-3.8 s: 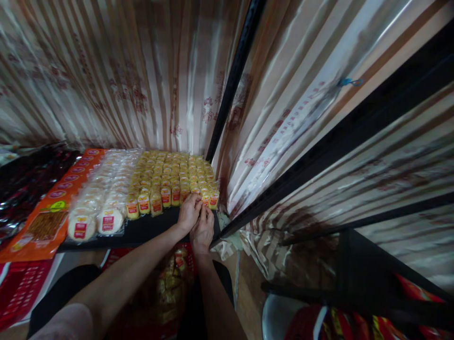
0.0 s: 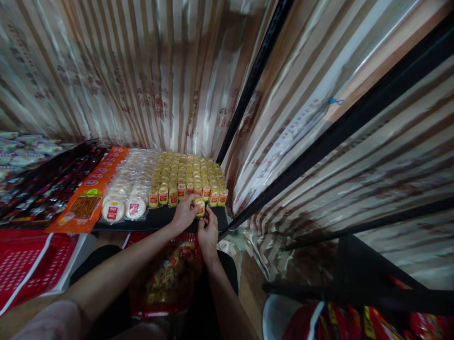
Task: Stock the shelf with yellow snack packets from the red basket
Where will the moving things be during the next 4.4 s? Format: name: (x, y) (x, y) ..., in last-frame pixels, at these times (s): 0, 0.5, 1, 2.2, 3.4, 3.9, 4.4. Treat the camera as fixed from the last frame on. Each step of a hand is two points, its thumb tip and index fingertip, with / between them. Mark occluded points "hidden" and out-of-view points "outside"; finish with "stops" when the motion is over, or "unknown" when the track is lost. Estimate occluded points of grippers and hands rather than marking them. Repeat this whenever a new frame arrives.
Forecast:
yellow snack packet with red label: (199, 207) (206, 197) stops
left hand: (197, 206)/(200, 199) (205, 197)/(207, 189) (204, 201)/(203, 192) (203, 202)/(203, 202) unknown
right hand: (203, 220)/(205, 208) (213, 213)/(213, 200) stops

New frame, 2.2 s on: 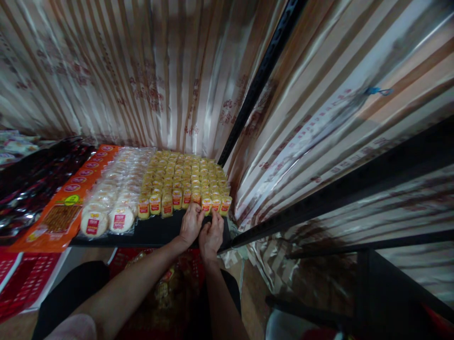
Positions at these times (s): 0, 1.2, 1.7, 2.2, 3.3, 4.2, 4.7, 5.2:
yellow snack packet with red label: hidden hidden hidden hidden (155, 260) (168, 256) (177, 249) (190, 210)

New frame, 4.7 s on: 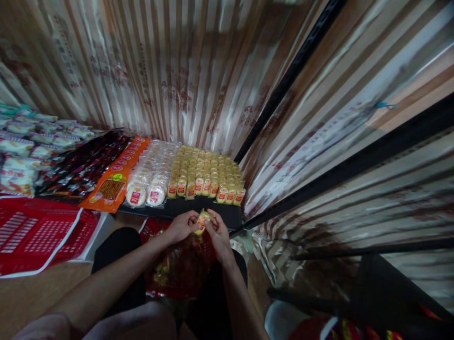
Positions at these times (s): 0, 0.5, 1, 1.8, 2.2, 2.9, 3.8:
yellow snack packet with red label: (201, 222) (211, 196) stops
left hand: (201, 225)/(201, 221) (209, 200)/(207, 195) (211, 197)/(209, 193) (212, 196)/(212, 195) stops
right hand: (206, 220)/(209, 210) (222, 208)/(220, 198) stops

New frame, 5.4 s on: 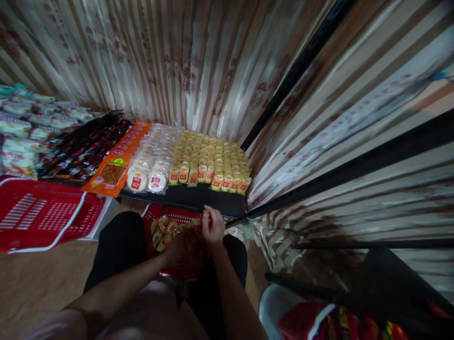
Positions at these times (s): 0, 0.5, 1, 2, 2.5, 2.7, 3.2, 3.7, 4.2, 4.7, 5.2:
yellow snack packet with red label: hidden hidden (187, 230) (199, 194) (208, 182) stops

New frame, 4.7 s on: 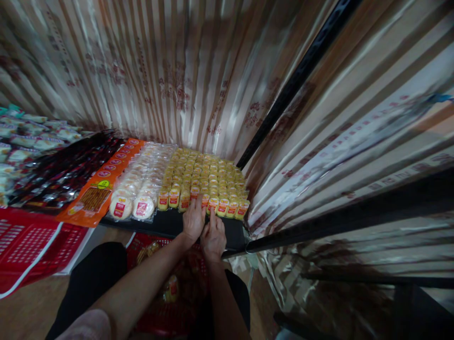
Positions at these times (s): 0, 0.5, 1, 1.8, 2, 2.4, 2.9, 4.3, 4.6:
left hand: (203, 208)/(201, 195) (202, 209)/(201, 195) (199, 221)/(201, 207) (193, 221)/(200, 208) stops

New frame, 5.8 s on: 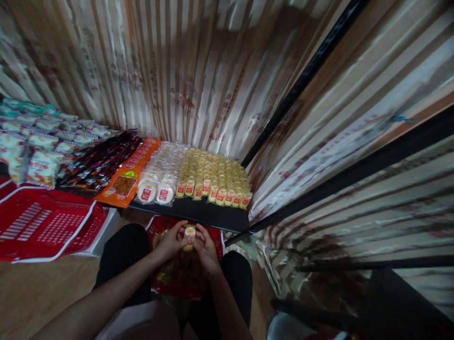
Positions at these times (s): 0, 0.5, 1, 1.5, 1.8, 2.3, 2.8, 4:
yellow snack packet with red label: (189, 237) (194, 204) (205, 191) (208, 193) (208, 196) (208, 195) (208, 193) (206, 191)
left hand: (189, 238)/(188, 227) (194, 203)/(193, 193) (203, 195)/(205, 187) (206, 194)/(208, 186) (205, 194)/(205, 183) (201, 192)/(201, 188) (200, 191)/(201, 183) (196, 192)/(199, 186)
right hand: (192, 239)/(195, 226) (209, 207)/(207, 198) (211, 207)/(209, 197) (208, 203)/(213, 193) (205, 202)/(211, 194) (206, 201)/(212, 196) (204, 197)/(211, 192) (203, 195)/(202, 194)

